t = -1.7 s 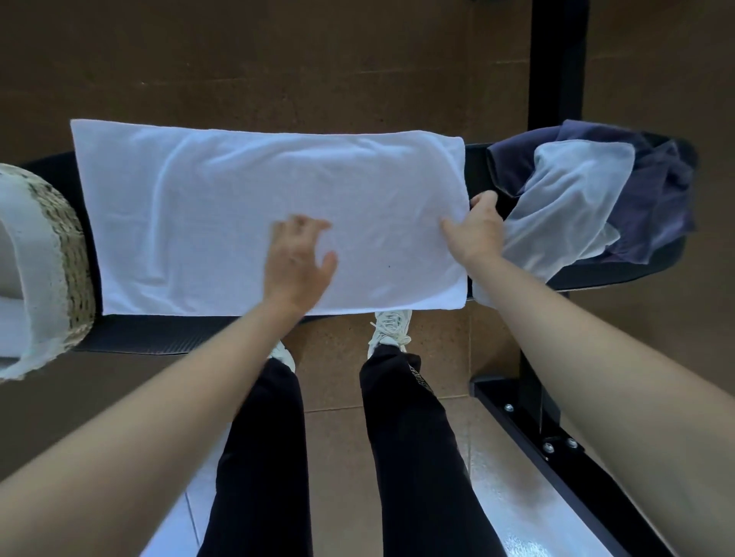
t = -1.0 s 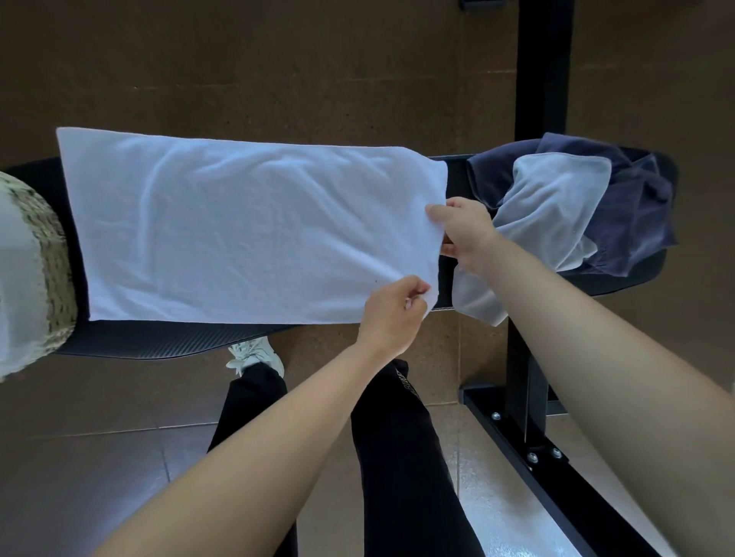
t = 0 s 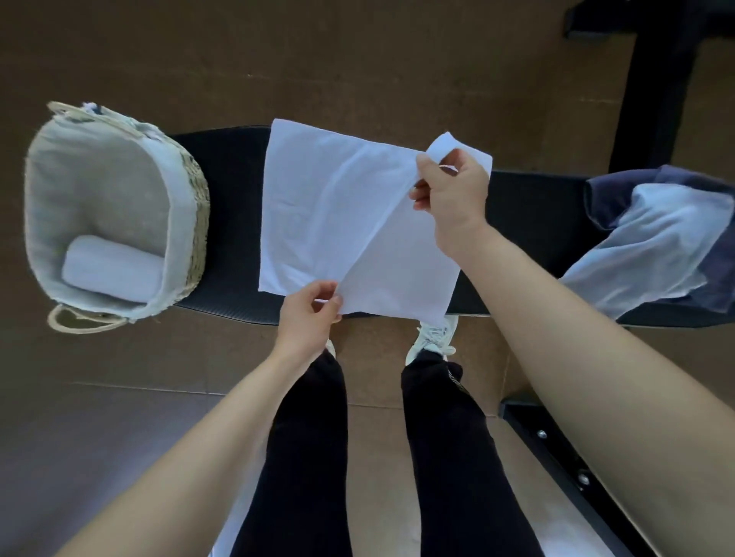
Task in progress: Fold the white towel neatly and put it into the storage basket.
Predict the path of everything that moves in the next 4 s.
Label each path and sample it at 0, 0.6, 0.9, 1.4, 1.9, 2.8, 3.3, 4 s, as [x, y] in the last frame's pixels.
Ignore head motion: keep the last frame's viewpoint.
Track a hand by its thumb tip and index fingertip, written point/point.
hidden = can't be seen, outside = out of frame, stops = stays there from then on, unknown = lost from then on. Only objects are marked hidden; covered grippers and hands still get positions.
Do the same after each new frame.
white towel: [373, 230] [339, 227] [343, 219] [348, 216] [347, 265] [346, 228] [347, 226] [353, 254]
left hand: [336, 296]/[344, 287] [258, 284]/[265, 283] [266, 276]/[261, 270] [266, 276]/[255, 270] [265, 329]/[257, 323] [261, 197]/[262, 203] [281, 255]/[261, 250] [277, 257]/[270, 254]
right hand: [421, 159]/[430, 171] [276, 160]/[279, 141] [355, 208]/[357, 191] [399, 289]/[410, 299] [429, 323]/[437, 313] [436, 195]/[432, 202] [421, 255]/[438, 247] [423, 267]/[423, 255]

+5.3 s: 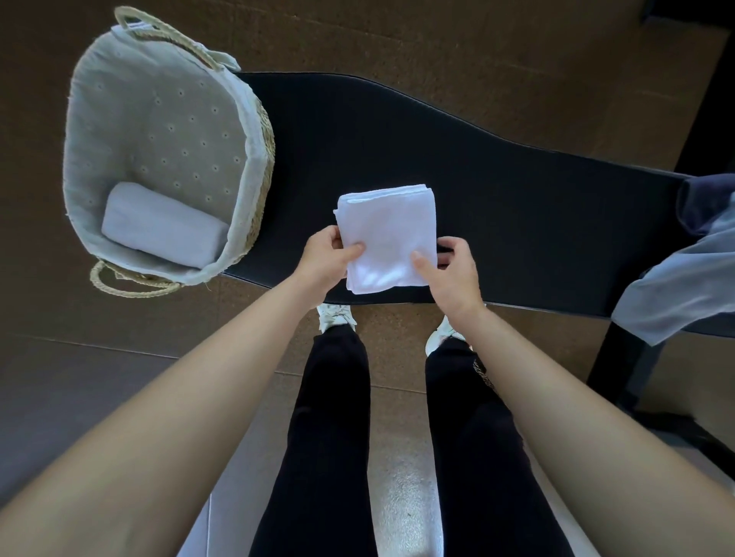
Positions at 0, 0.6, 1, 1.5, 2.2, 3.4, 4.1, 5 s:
white towel: [388, 238] [392, 235] [386, 234] [367, 234] [318, 270] [160, 177] [167, 171] [180, 171]
left hand: [359, 245]/[353, 234] [394, 285]/[381, 209] [408, 276]/[375, 201] [371, 226]/[319, 210] [305, 259]/[307, 242] [129, 160]/[136, 174] [218, 203]/[163, 165] [186, 227]/[162, 195]
right hand: [415, 251]/[436, 241] [406, 286]/[420, 239] [398, 282]/[409, 214] [373, 296]/[361, 229] [336, 300]/[332, 274] [199, 190]/[211, 185] [218, 210]/[213, 154] [254, 203]/[239, 200]

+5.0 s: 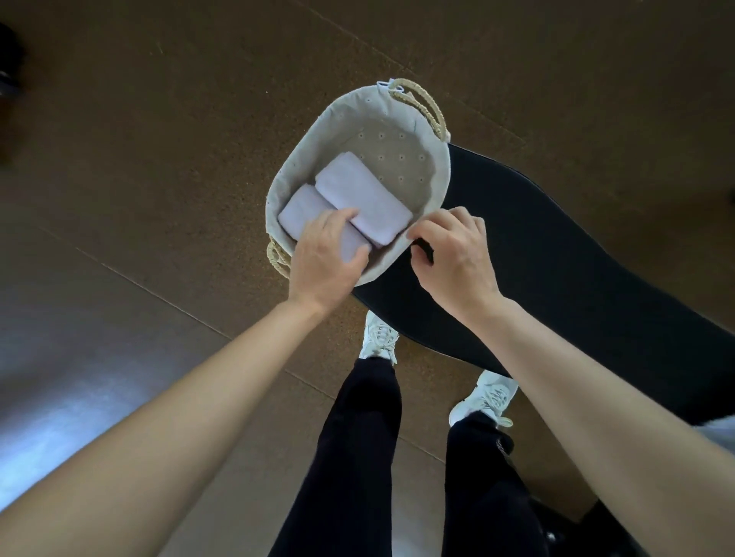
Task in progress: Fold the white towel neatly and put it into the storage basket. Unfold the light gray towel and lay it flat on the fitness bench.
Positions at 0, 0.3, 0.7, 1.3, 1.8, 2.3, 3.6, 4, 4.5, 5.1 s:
light gray towel: [721, 432] [721, 432] [721, 432] outside outside outside outside outside outside [641, 289]
left hand: [364, 245]/[352, 213] [447, 338]/[457, 318] [627, 388]/[634, 382] [730, 477]/[730, 457] outside outside outside outside outside [518, 299]/[515, 292]
right hand: [428, 248]/[417, 241] [509, 349]/[502, 340] [657, 446]/[653, 432] outside outside outside/[733, 490] outside outside outside outside

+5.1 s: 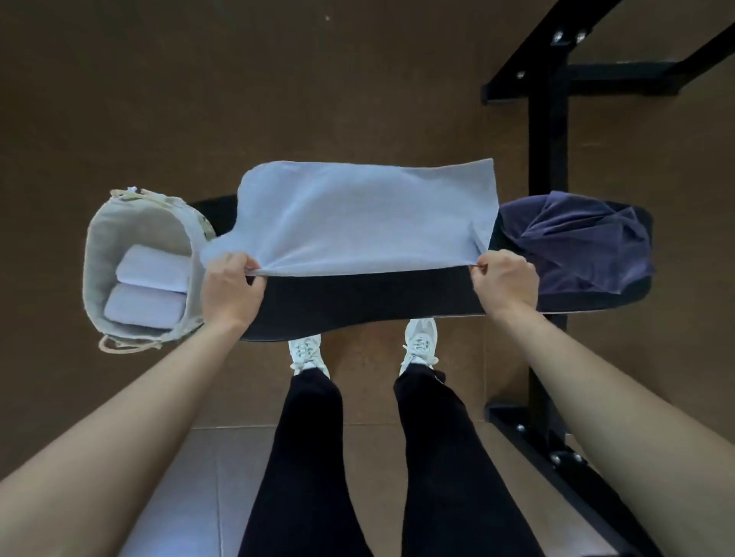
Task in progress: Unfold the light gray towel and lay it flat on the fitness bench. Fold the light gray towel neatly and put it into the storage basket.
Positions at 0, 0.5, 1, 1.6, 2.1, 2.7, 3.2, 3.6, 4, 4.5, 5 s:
light gray towel: [362, 218] [352, 264] [349, 265] [351, 264] [349, 263] [350, 265] [389, 252] [362, 257] [324, 259] [323, 261] [320, 255]
left hand: [256, 276]/[252, 273] [273, 333]/[272, 330] [380, 311]/[378, 274] [402, 296]/[397, 273] [489, 297]/[465, 295] [467, 281]/[465, 290] [496, 300]/[498, 307] [388, 311]/[396, 315] [313, 320]/[318, 323] [270, 318]/[271, 318] [270, 317]/[272, 321]
right hand: [477, 264]/[482, 268] [448, 330]/[454, 330] [444, 312]/[438, 296] [481, 292]/[493, 288] [473, 281]/[471, 289] [477, 216]/[474, 219] [516, 191]/[512, 201] [423, 185]/[421, 196] [323, 186]/[324, 190] [268, 214]/[268, 206] [337, 287]/[330, 264]

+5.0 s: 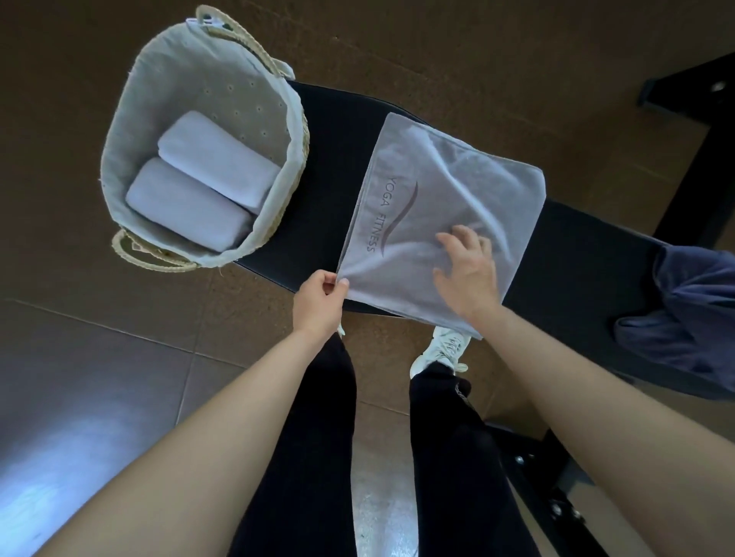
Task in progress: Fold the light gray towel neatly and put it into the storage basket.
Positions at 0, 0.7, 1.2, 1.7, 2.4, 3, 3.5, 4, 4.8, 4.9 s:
light gray towel: [436, 224] [439, 230] [441, 267] [457, 248] [449, 233] [445, 257] stops
left hand: [343, 278]/[342, 283] [344, 277]/[330, 271] [337, 327]/[357, 322] [368, 265]/[370, 263] [369, 182]/[362, 172] [363, 265]/[352, 253] [438, 227]/[435, 212] [438, 219]/[436, 217] [459, 234]/[461, 225] [462, 238]/[470, 228]
right hand: [439, 271]/[439, 239] [470, 318]/[473, 325] [502, 357]/[517, 335] [527, 312]/[525, 295] [545, 219]/[538, 222] [515, 284]/[517, 280] [508, 282]/[518, 277] [509, 283]/[516, 279] stops

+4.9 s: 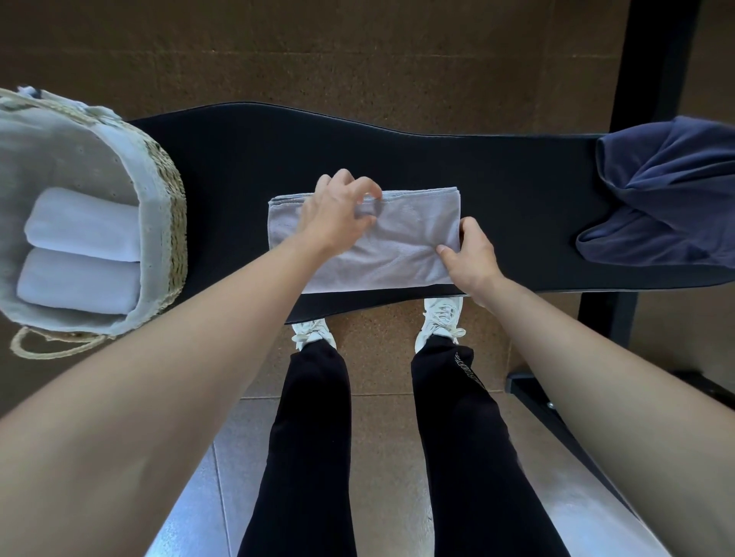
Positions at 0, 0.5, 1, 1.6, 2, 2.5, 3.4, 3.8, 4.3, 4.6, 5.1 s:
light gray towel: [366, 241] [366, 238] [366, 239] [315, 245] [316, 248] [328, 245] [330, 245] [311, 248] [290, 253] [288, 255] [299, 289]
left hand: [370, 212]/[376, 198] [353, 186]/[349, 181] [372, 270]/[349, 197] [251, 241]/[281, 244] [285, 255]/[279, 246] [300, 247]/[283, 233] [336, 282]/[320, 199] [330, 266]/[309, 198] [303, 293]/[272, 229] [281, 246]/[256, 200] [295, 283]/[269, 264]
right hand: [444, 244]/[449, 235] [445, 245]/[450, 235] [435, 236]/[441, 221] [293, 262]/[292, 236] [341, 264]/[345, 229] [378, 260]/[388, 223] [347, 256]/[384, 204] [313, 283]/[316, 233] [304, 278]/[291, 228] [295, 282]/[290, 232] [305, 313]/[313, 288]

